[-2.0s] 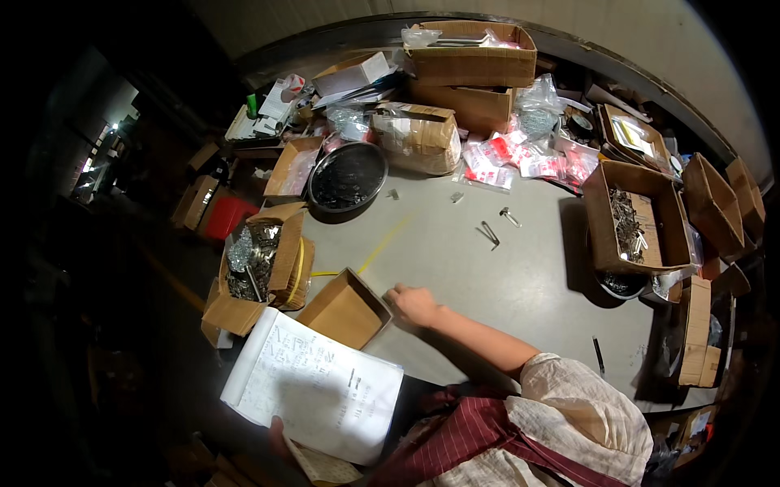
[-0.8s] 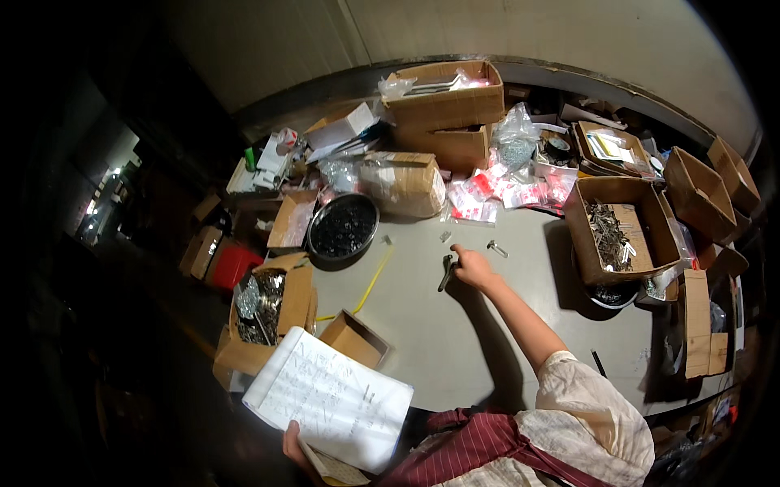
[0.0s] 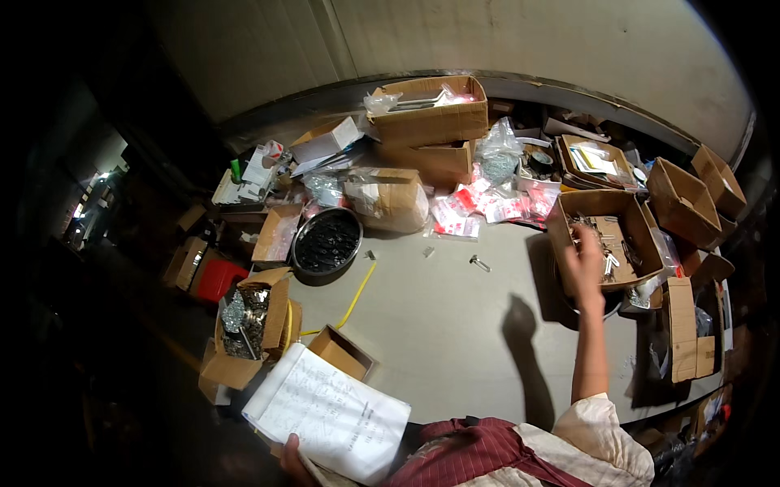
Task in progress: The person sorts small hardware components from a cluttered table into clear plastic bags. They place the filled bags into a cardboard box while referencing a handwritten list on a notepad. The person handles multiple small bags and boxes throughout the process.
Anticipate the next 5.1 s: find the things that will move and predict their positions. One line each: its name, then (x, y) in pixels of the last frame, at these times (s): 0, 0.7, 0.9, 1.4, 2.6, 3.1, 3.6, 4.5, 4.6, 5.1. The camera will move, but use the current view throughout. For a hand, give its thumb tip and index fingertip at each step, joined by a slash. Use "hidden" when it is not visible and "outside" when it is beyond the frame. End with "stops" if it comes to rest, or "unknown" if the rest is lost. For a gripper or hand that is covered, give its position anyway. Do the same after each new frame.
notepad with handwritten list: (328, 412) (335, 399) (337, 398) (339, 387) (357, 368) (353, 358) (359, 355) (383, 341) (377, 342) (445, 340)
yellow-backed sticker sheet: (321, 475) hidden hidden hidden hidden hidden hidden hidden hidden (373, 402)
T-shaped metal bracket: (479, 263) (405, 240) (404, 247) hidden hidden hidden hidden hidden hidden hidden
small metal clip: (370, 256) (370, 256) (363, 255) (419, 242) hidden hidden hidden hidden hidden hidden
left hand: (288, 433)/(288, 425) (296, 419)/(299, 415) (296, 416)/(299, 413) (303, 396)/(306, 393) (326, 396)/(329, 392) (322, 386)/(326, 382) (325, 381)/(329, 377) (333, 373)/(337, 370) (333, 372)/(337, 369) (377, 345)/(386, 342)
right hand: (569, 248)/(575, 228) (405, 252)/(405, 241) (376, 274)/(368, 264) (430, 277)/(421, 261) (399, 258)/(399, 249) (435, 260)/(416, 232) (429, 269)/(418, 262) (484, 204)/(483, 197) (463, 237)/(459, 229) (484, 309)/(457, 317)

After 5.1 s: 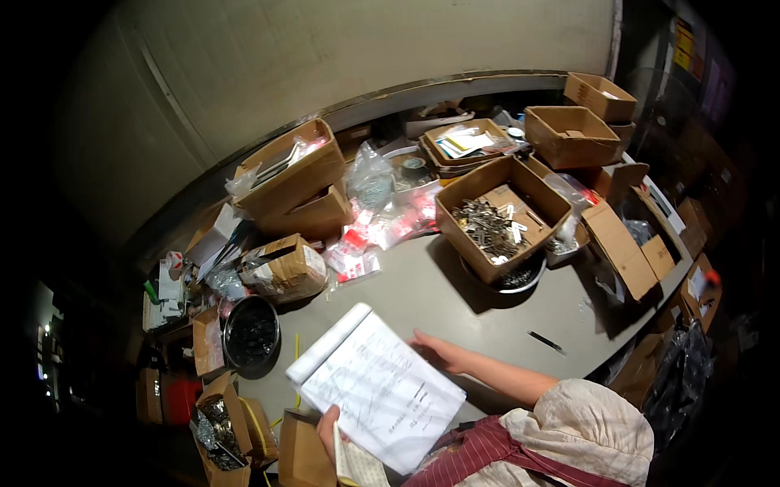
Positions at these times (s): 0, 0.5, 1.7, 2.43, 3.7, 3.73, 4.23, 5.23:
notepad with handwritten list: (378, 387) (443, 371) (425, 356) stops
yellow-backed sticker sheet: (358, 463) (392, 430) (418, 477) (449, 434) (414, 387) (414, 384) (424, 375) (418, 375)
left hand: (332, 413)/(339, 406) (392, 381)/(393, 385) (379, 458)/(381, 455) (447, 385)/(449, 388) (357, 375)/(366, 364) (357, 372)/(366, 361) (395, 346)/(389, 334) (404, 232)/(398, 215)
right hand: (410, 335)/(392, 352) (458, 347)/(453, 342) (489, 236)/(490, 235) (541, 404)/(538, 396) (463, 406)/(459, 386) (461, 405)/(456, 385) (438, 378)/(430, 360) (446, 389)/(431, 372)

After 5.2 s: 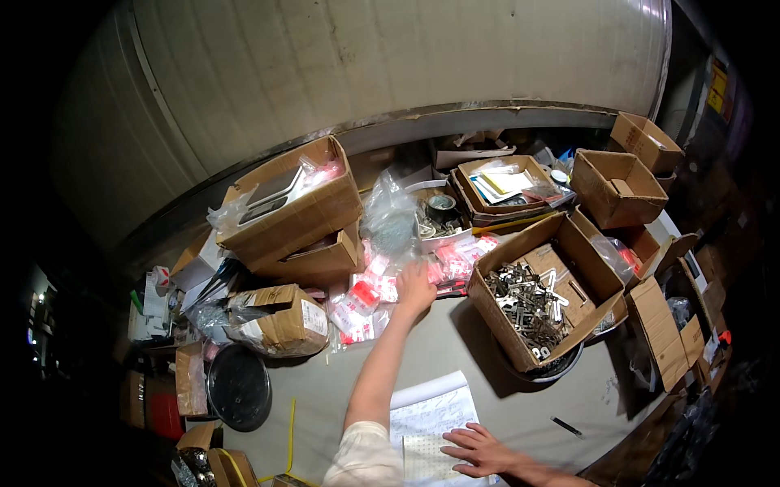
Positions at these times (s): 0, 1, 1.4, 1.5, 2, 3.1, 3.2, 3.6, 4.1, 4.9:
pack of small red-printed zip bags: (418, 270) (461, 425) (466, 419) stops
larger pack of red-printed zip bags: hidden hidden hidden hidden hidden hidden hidden (441, 264) (381, 253) (404, 320)
bundle of red-printed plastic bags: hidden (459, 264) (459, 264) (459, 264) (459, 264) (459, 264) (491, 246) (470, 252) (431, 319) (431, 319)
left hand: (431, 283)/(426, 261) (437, 431)/(423, 401) outside outside outside (471, 268)/(472, 245) (483, 262)/(488, 245) (467, 282)/(468, 259) (409, 267)/(412, 265) (413, 324)/(408, 314)

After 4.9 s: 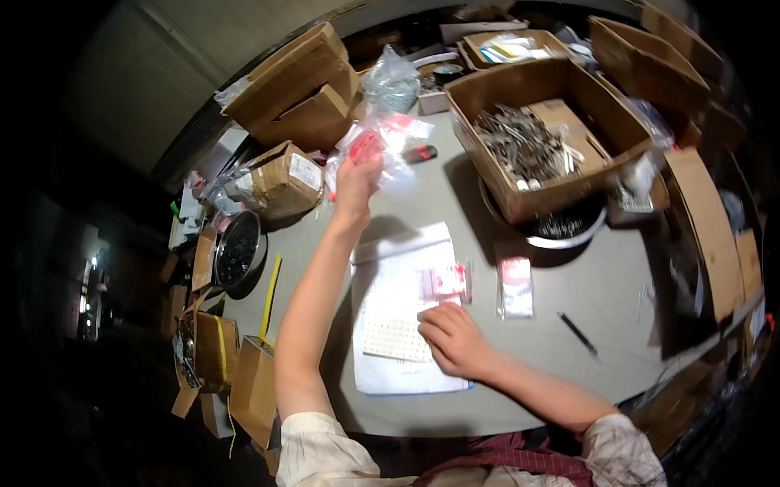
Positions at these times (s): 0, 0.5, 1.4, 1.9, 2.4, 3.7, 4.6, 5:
larger pack of red-printed zip bags: (372, 153) (396, 315) (497, 347) (493, 345) (499, 342) (505, 350) stops
clear plastic bag of washers: (682, 272) (682, 272) (682, 272) (682, 272) (676, 243) (571, 370) (581, 420) (571, 414)
left hand: (380, 157)/(380, 151) (401, 305)/(403, 285) (498, 344)/(498, 324) (494, 341)/(492, 318) (483, 335)/(485, 313) (519, 400)/(546, 395) (521, 424)/(543, 419) (529, 441)/(543, 435)
right hand: (430, 344)/(422, 330) (534, 322)/(532, 299) (695, 319)/(694, 315) (664, 297)/(662, 281) (672, 281)/(673, 269) (588, 408)/(593, 406) (619, 447)/(621, 444) (661, 337)/(680, 307)

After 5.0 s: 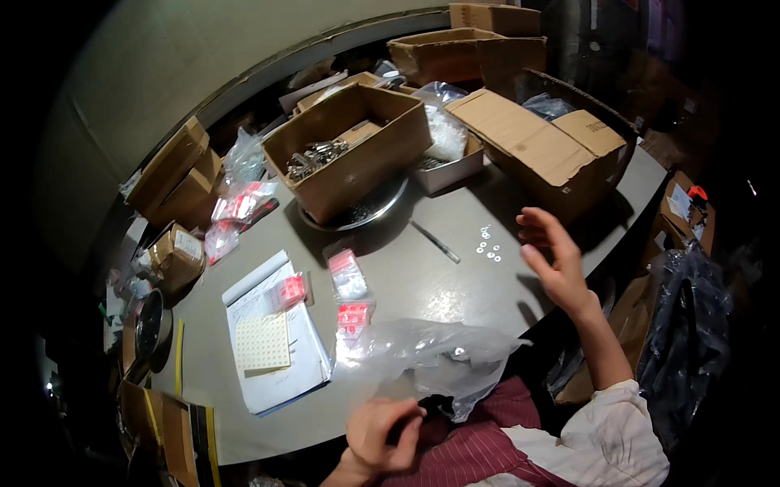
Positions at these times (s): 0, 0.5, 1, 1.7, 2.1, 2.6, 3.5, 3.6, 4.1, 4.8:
clear plastic bag of washers: (429, 360) (429, 312) (429, 312) (429, 312) (420, 297) (446, 331) (422, 328) (411, 321) (450, 148) (440, 132)
handful of small metal washers: (487, 245) (483, 249) (487, 306) (489, 389) hidden hidden hidden hidden hidden hidden
left hand: (420, 416)/(418, 398) (482, 379)/(474, 349) (504, 346)/(528, 335) (494, 359)/(509, 365) (432, 338)/(416, 397) (458, 324)/(442, 330) (393, 375)/(361, 316) (415, 359)/(389, 309) (369, 319)/(356, 290) (344, 320)/(312, 304)
right hand: (524, 255)/(527, 218) (479, 262)/(478, 232) (487, 328)/(483, 302) (540, 339)/(529, 337) (471, 338)/(456, 325) (489, 384)/(480, 376) (449, 361)/(441, 293) (426, 360)/(416, 309) (441, 146)/(435, 141) (462, 185)/(463, 150)

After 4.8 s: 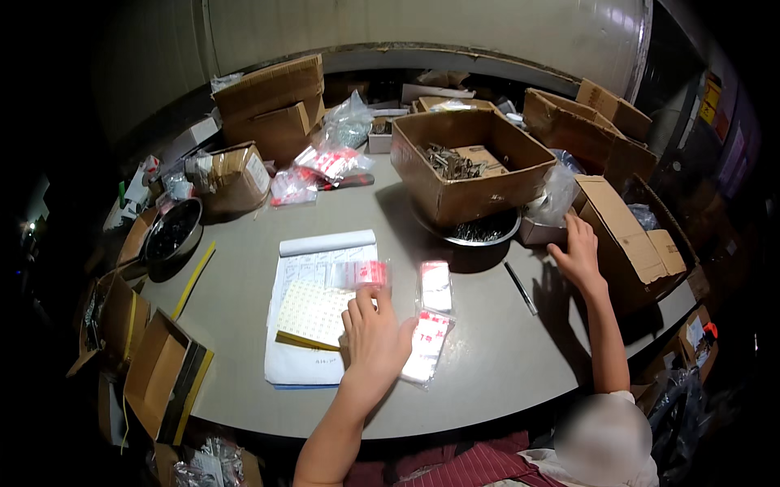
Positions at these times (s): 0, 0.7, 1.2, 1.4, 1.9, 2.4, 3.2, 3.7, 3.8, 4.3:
larger pack of red-printed zip bags: (425, 346) (461, 335) (498, 321) (474, 342) (479, 338) (487, 327) (489, 314) (500, 299) (495, 305) (499, 311)
left hand: (412, 324)/(387, 294) (438, 325)/(433, 319) (451, 329)/(449, 333) (468, 338)/(470, 355) (483, 342)/(481, 352) (477, 339)/(468, 341) (514, 337)/(509, 341) (484, 307)/(458, 283) (481, 312)/(460, 291) (479, 320)/(465, 311)
right hand: (552, 247)/(565, 218) (480, 329)/(480, 332) (489, 314)/(494, 324) (467, 349)/(468, 354) (480, 350)/(483, 350) (506, 328)/(506, 320) (495, 328)/(489, 309) (504, 304)/(492, 294) (495, 313)/(483, 301) (502, 318)/(485, 307)

